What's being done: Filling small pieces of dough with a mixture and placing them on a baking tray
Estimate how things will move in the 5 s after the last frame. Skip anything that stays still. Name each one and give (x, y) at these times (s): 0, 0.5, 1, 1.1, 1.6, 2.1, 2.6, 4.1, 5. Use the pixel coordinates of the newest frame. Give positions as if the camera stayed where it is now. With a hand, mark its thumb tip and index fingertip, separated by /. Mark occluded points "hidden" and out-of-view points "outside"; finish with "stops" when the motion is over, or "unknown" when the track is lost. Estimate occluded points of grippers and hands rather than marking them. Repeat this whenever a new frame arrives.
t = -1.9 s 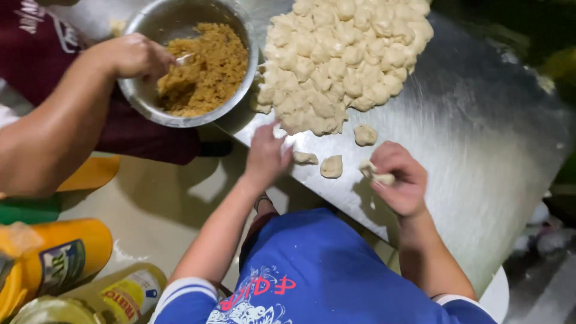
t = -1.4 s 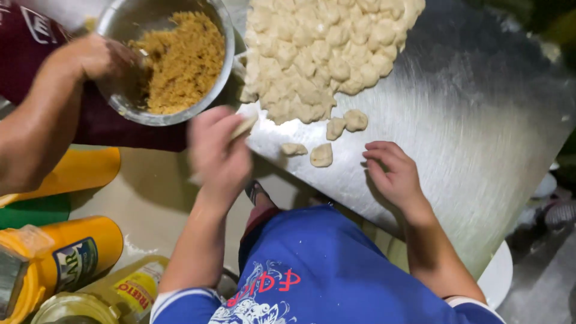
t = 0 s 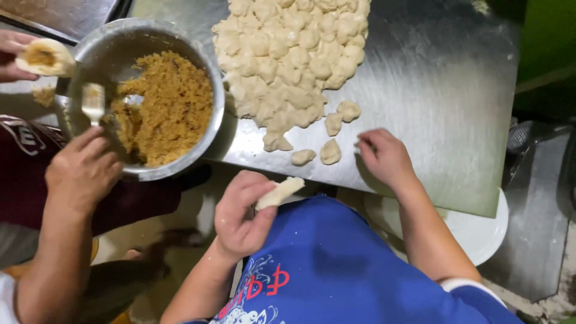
small dough piece: (281, 193) (314, 202) (298, 197) (287, 196) (287, 187) (278, 175) (315, 172) (175, 78) (328, 119)
small dough piece: (348, 111) (335, 106) (337, 125) stops
left hand: (273, 207)/(273, 184) (317, 214)/(310, 190) (293, 209)/(294, 182) (281, 208)/(286, 188) (277, 193)/(283, 179) (267, 179)/(267, 174) (304, 159)/(303, 160) (143, 193)/(147, 189) (323, 120)/(322, 107)
right hand: (359, 144)/(359, 138) (344, 101)/(344, 99) (327, 147)/(321, 138) (327, 158)/(321, 149) (289, 190)/(305, 172) (283, 188)/(289, 167) (316, 187)/(316, 183) (171, 86)/(172, 84) (332, 130)/(326, 105)

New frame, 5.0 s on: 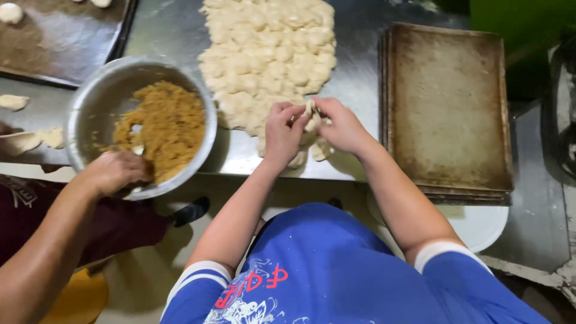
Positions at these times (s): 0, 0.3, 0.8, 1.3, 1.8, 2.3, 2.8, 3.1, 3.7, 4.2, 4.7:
small dough piece: (311, 117) (339, 128) (345, 133) (353, 141) (355, 139) (538, 9) (412, 42) stops
small dough piece: (297, 159) (297, 159) (297, 159) (297, 159) (297, 159) (308, 157) (318, 154) (303, 153) (148, 94) (152, 94) (155, 94)
left hand: (305, 116)/(303, 105) (345, 137)/(342, 119) (349, 142)/(339, 138) (353, 141)/(347, 143) (228, 163)/(196, 142) (326, 163)/(323, 147) (316, 148)/(321, 149) (292, 148)/(294, 145) (159, 216)/(167, 204) (122, 228)/(122, 222) (122, 171)/(104, 156)
right hand: (315, 124)/(306, 103) (352, 135)/(351, 127) (352, 139)/(363, 131) (359, 139)/(360, 141) (365, 133)/(366, 127) (535, 9)/(554, 4) (328, 156)/(320, 140) (307, 164)/(308, 161) (140, 107)/(142, 102) (127, 128)/(130, 121) (134, 99)/(141, 91)

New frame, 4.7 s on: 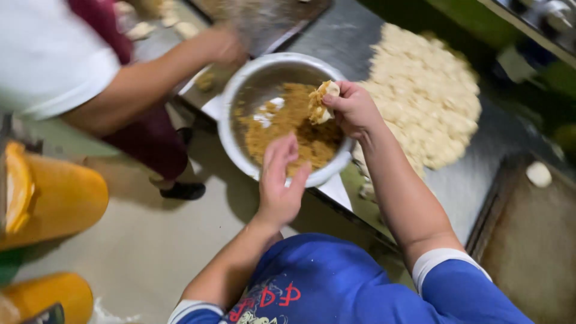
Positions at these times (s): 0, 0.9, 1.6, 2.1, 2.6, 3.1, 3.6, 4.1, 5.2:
small dough piece: (324, 100) (443, 198) (431, 230) (426, 235) (415, 236) (417, 236) outside (529, 203) (529, 203)
small dough piece: (406, 220) (406, 220) (406, 220) (406, 220) (406, 220) (406, 220) (406, 220) (404, 223) (275, 99)
left hand: (306, 163)/(294, 141) (454, 210)/(443, 192) (441, 227)/(442, 221) (432, 241)/(431, 234) (419, 236)/(417, 237) (416, 239)/(421, 238) (381, 190)/(368, 156) (398, 226)/(398, 221) (255, 220)/(268, 210)
right hand: (319, 99)/(325, 95) (463, 211)/(463, 203) (435, 249)/(455, 225) (443, 246)/(441, 245) (425, 240)/(427, 240) (445, 230)/(440, 230) outside (499, 253)/(496, 251) (283, 122)/(285, 112)

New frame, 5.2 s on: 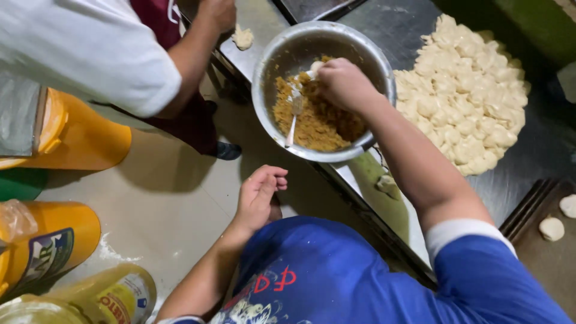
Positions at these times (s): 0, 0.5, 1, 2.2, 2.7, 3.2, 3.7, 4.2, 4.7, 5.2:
small dough piece: (316, 69) (339, 60) (368, 85) (438, 248) (423, 249) (422, 245) (542, 257) (542, 262) stops
left hand: (275, 180)/(288, 175) (332, 169)/(324, 134) (359, 108)/(348, 80) (439, 255)/(451, 249) (427, 245)/(430, 242) (424, 243)/(428, 238) (439, 227)/(443, 216) (445, 228)/(454, 209) (397, 198)/(397, 193) (388, 186)/(388, 165)
right hand: (319, 96)/(322, 86) (337, 74)/(339, 62) (372, 85)/(377, 83) (454, 257)/(454, 251) (438, 256)/(442, 254) (437, 248)/(442, 248) (541, 273)/(551, 273) (513, 275)/(512, 270) (445, 240)/(441, 233) (394, 191)/(398, 168)

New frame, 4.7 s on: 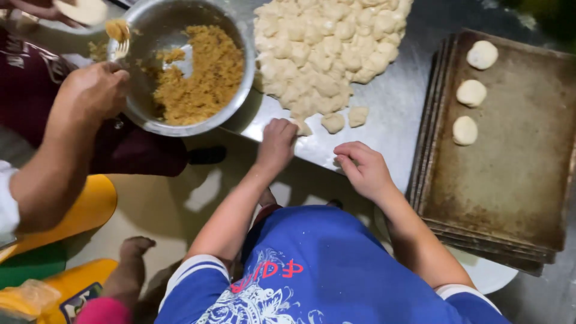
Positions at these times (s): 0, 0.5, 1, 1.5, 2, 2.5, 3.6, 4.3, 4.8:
small dough piece: (301, 128) (246, 128) (243, 113) (230, 125) (217, 137) (180, 81) (309, 113) (337, 164) (334, 161)
left hand: (297, 137)/(296, 132) (245, 133)/(240, 113) (226, 108)/(235, 115) (239, 85)/(241, 99) (206, 128)/(199, 135) (124, 159)/(131, 153) (296, 118)/(297, 107) (334, 162)/(329, 157) (324, 158)/(328, 151)
right hand: (340, 158)/(334, 153) (249, 136)/(243, 112) (242, 126)/(247, 100) (268, 57)/(267, 75) (219, 136)/(215, 129) (192, 85)/(185, 81) (313, 119)/(311, 106) (344, 170)/(346, 160) (339, 162)/(344, 156)

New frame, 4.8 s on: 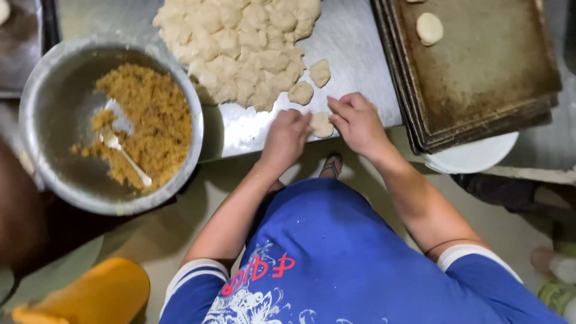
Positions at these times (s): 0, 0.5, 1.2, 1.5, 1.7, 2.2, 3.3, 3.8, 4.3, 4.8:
small dough piece: (301, 93) (305, 91) (296, 125) (256, 166) (175, 136) (137, 128) (146, 129) (139, 105) (163, 146) (144, 160)
small dough piece: (321, 125) (417, 81) (437, 67) stops
left hand: (312, 128)/(311, 119) (311, 97)/(309, 91) (291, 120)/(287, 120) (219, 179)/(211, 165) (145, 244)/(148, 217) (99, 257)/(105, 248) (243, 233)/(239, 223) (171, 239)/(163, 225) (150, 164)/(160, 154) (169, 171)/(157, 171)
right hand: (328, 124)/(329, 115) (420, 95)/(431, 92) (305, 138)/(303, 131) (253, 154)/(250, 153) (170, 138)/(170, 131) (137, 133)/(139, 131) (163, 140)/(161, 131) (140, 121)/(132, 111) (159, 162)/(169, 150) (158, 171)/(160, 171)

